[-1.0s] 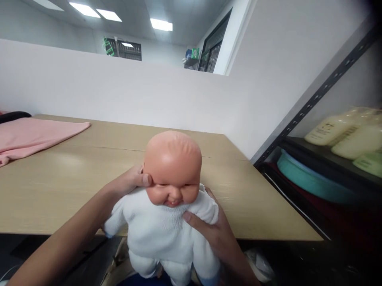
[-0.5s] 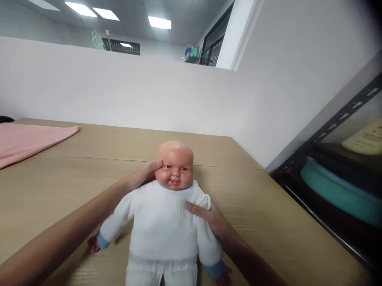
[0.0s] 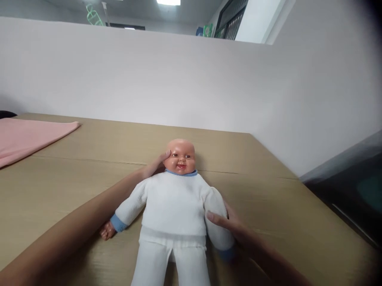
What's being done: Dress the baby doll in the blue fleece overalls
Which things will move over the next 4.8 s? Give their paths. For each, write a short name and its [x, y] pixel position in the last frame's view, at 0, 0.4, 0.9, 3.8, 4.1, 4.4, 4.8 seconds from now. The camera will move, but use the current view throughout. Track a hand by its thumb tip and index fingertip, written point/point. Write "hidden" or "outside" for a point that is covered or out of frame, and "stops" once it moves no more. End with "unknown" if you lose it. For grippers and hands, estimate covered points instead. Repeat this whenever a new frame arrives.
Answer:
baby doll in white suit: [174, 221] [174, 197] [173, 207] [168, 210] stops
left hand: [170, 152]/[184, 166] [170, 141]/[181, 150] [172, 145]/[179, 148] outside unknown
right hand: [206, 209]/[202, 190] [204, 207]/[210, 188] [207, 217]/[210, 193] outside unknown

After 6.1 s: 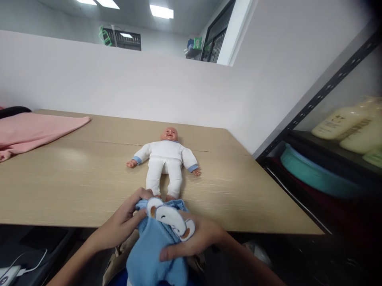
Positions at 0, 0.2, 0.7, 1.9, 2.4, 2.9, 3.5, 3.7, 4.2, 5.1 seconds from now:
blue fleece overalls: [159, 243] [160, 240] [157, 235] [161, 223] [164, 224] [163, 218] [167, 198] [166, 194] [172, 195] [176, 188]
left hand: [149, 206]/[152, 204] [150, 204]/[151, 207] [132, 221]/[149, 215] [154, 214]/[156, 218] [148, 210]/[143, 203] [146, 200]/[145, 188] [149, 188]/[152, 187] [148, 188]/[152, 182] [167, 182]/[168, 173] [171, 180]/[176, 182]
right hand: [156, 266]/[148, 235] [154, 260]/[144, 227] [167, 248]/[143, 230] [158, 206]/[147, 191] unknown

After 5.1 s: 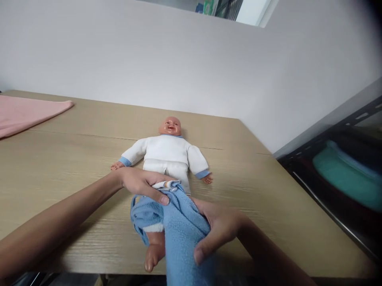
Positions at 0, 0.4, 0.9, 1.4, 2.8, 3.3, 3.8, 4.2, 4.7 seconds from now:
blue fleece overalls: [176, 224] [174, 216] [172, 210] [172, 210] [178, 242] [173, 235] [176, 221] [175, 214] [171, 210]
left hand: [169, 209]/[177, 206] [155, 216]/[169, 207] [165, 198]/[171, 198] [158, 210]/[159, 208] [165, 226]/[180, 203] [180, 226]/[186, 203] [179, 220]/[180, 213] [188, 227]/[179, 198] [153, 203]/[152, 200]
right hand: [203, 276]/[164, 223] [189, 209]/[170, 184] [194, 208]/[177, 206] [203, 274]/[178, 235] [191, 257]/[192, 229] [187, 243]/[195, 223] [201, 222]/[199, 213] [199, 229]/[194, 206] [192, 177]/[193, 177]

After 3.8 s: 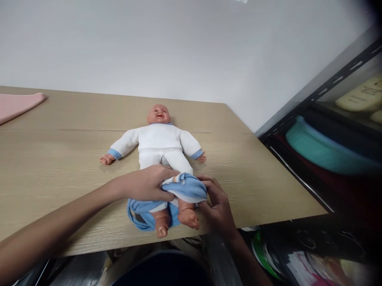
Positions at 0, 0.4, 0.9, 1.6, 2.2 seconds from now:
blue fleece overalls: [173, 197] [171, 192] [168, 189] [163, 170] [163, 165]
left hand: [175, 195]/[176, 190] [184, 199]/[174, 178] [151, 185]/[150, 183] [143, 146]/[141, 148] [143, 148]/[142, 152]
right hand: [195, 195]/[193, 188] [193, 200]/[188, 183] [184, 158]/[186, 159] [178, 143]/[181, 145] [182, 144]/[179, 149]

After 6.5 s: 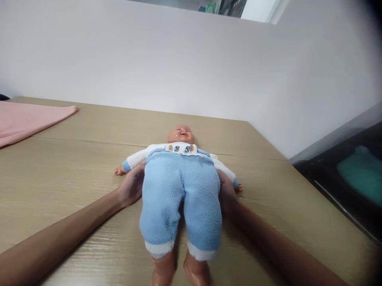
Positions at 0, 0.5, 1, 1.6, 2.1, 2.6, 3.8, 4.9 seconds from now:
baby doll in white suit: [181, 168] [181, 175] [180, 177] [182, 181] [180, 177] [179, 180] [176, 175] [176, 175]
blue fleece overalls: [181, 192] [182, 200] [182, 201] [183, 200] [184, 201] [182, 204] [177, 199] [176, 194]
left hand: [153, 169]/[148, 170] [155, 157]/[155, 164] [151, 158]/[152, 162] [150, 165]/[151, 166] [150, 172]/[153, 172] [136, 170]/[139, 167] [142, 146]/[142, 151] [166, 141]/[161, 145]

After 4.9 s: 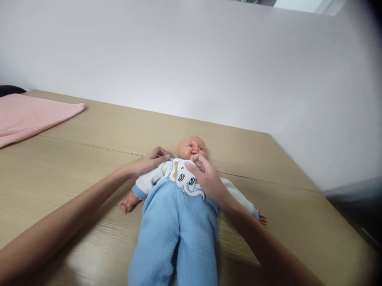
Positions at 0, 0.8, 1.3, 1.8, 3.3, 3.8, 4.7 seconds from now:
blue fleece overalls: [178, 222] [183, 222] [182, 226] [180, 230] [177, 235] stops
left hand: [172, 158]/[166, 160] [141, 188]/[148, 168] [151, 169]/[149, 158] [228, 189]/[221, 186] [213, 175]/[212, 173] [204, 168]/[206, 169] [209, 174]/[208, 169]
right hand: [183, 163]/[190, 166] [207, 179]/[219, 189] [242, 218]/[243, 194] [252, 199]/[258, 189] unknown

